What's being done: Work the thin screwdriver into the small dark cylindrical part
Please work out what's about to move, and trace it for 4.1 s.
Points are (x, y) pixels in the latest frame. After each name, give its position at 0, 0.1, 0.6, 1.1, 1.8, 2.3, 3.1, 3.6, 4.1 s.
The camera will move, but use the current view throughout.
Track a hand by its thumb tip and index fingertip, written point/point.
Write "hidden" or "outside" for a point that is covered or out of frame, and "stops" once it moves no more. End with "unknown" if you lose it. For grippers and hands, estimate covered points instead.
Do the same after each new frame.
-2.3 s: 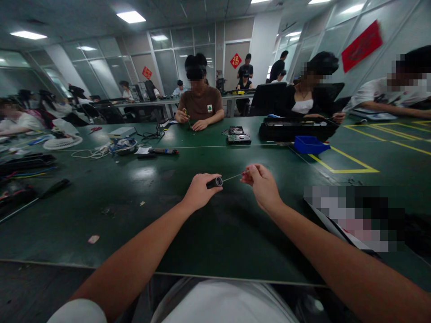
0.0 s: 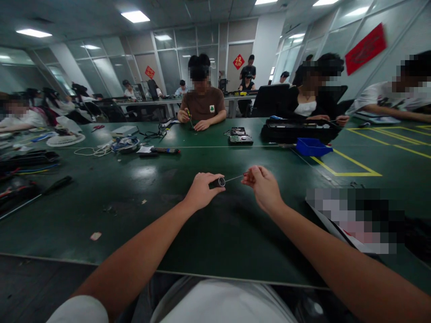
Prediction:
right hand: (251, 165)/(249, 171) (251, 165)/(249, 170) (247, 169)/(245, 173) (247, 170)/(242, 171) (249, 167)/(249, 174) (249, 165)/(248, 170) (244, 171)/(243, 175) (246, 170)/(240, 172) (247, 167)/(245, 176)

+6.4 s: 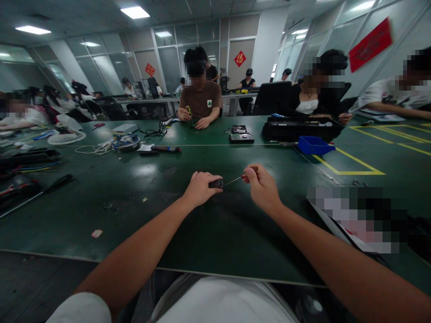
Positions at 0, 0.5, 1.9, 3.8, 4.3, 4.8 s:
dark cylindrical part with silver rim: (216, 184) (206, 171) (203, 175) (81, 181) (82, 179) (97, 174)
left hand: (221, 190)/(222, 179) (213, 171)/(213, 164) (212, 175)/(214, 174) (77, 177)/(76, 176) (78, 179)/(76, 175) (97, 172)/(97, 168)
right hand: (247, 168)/(244, 173) (249, 167)/(245, 172) (236, 181)/(235, 177) stops

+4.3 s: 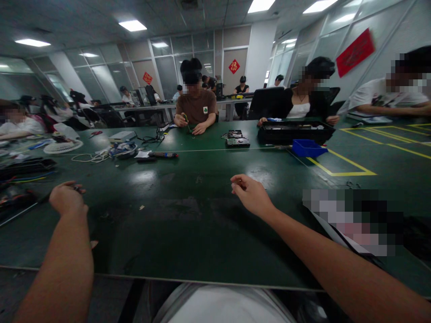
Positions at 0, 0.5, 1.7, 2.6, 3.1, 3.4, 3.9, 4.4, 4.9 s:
thin red-handled screwdriver: hidden hidden (233, 189) (231, 183) (233, 185) (234, 183) (237, 182) stops
dark cylindrical part with silver rim: (78, 188) (94, 182) (209, 186) stops
left hand: (74, 188)/(73, 184) (94, 181)/(94, 177) (213, 193)/(216, 184) stops
right hand: (233, 185)/(230, 182) (233, 185)/(229, 182) (234, 179)/(233, 183) (234, 180)/(236, 183) (237, 178)/(232, 176) (240, 176)/(234, 174) (243, 170)/(241, 177) stops

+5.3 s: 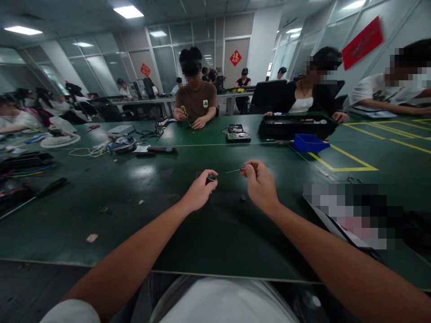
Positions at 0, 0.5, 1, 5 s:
dark cylindrical part with silver rim: (211, 179) (235, 193) (233, 190) hidden
left hand: (217, 182)/(218, 176) (240, 201)/(240, 192) (240, 197)/(238, 195) unknown

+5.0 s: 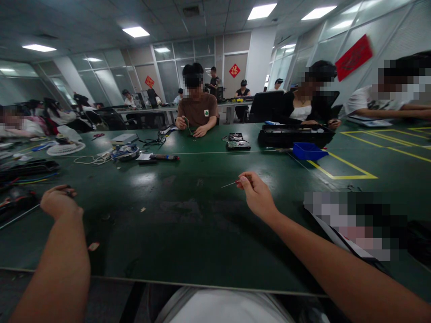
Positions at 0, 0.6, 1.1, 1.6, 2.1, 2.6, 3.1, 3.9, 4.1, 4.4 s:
dark cylindrical part with silver rim: hidden (74, 191) (163, 173) (213, 192) (216, 190) stops

